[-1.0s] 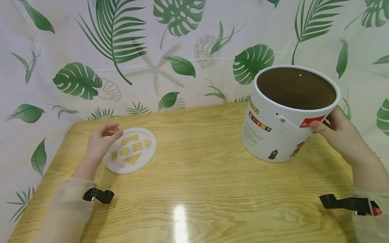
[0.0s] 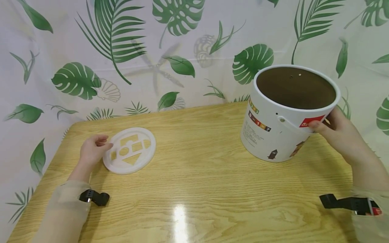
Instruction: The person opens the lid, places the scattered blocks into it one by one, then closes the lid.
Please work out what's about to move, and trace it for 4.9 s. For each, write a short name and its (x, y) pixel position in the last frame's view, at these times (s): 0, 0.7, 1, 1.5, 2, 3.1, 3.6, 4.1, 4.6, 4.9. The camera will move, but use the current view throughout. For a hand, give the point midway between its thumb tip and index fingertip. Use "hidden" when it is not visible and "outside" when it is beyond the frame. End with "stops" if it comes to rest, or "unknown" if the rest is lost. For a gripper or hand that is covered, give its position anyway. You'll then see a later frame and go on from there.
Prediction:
white shape-sorter lid: (129, 150) (129, 150) (129, 149) (132, 150) (135, 144) (187, 104) (224, 87) (260, 79) (282, 79) (293, 81)
left hand: (123, 138) (122, 143) (122, 145) (124, 143) (127, 137) (168, 98) (198, 82) (226, 74) (245, 76) (255, 77)

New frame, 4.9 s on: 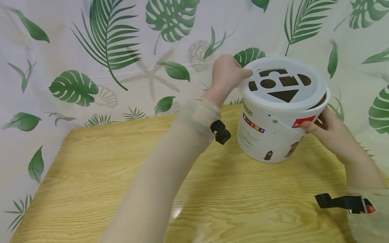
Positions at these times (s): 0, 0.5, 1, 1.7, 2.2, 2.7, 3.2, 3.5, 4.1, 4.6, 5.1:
white shape-sorter lid: (283, 82) (288, 87) stops
left hand: (247, 80) (253, 84) (264, 72) (287, 81) (287, 88) (278, 74) (264, 85) (263, 87) (257, 88) (257, 110) (257, 113)
right hand: (301, 109) (301, 110) (301, 110) (302, 110) (303, 110) (309, 105) (318, 96) (315, 97) (319, 100) (299, 113) (298, 114)

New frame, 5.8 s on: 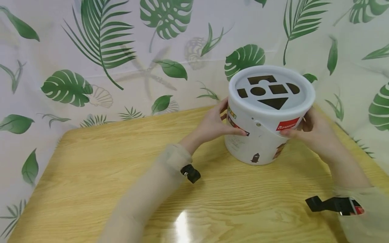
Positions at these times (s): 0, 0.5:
white shape-sorter lid: (272, 89) (226, 91)
white toy block bucket: (265, 118) (225, 120)
left hand: (244, 114) (206, 118)
right hand: (284, 115) (245, 115)

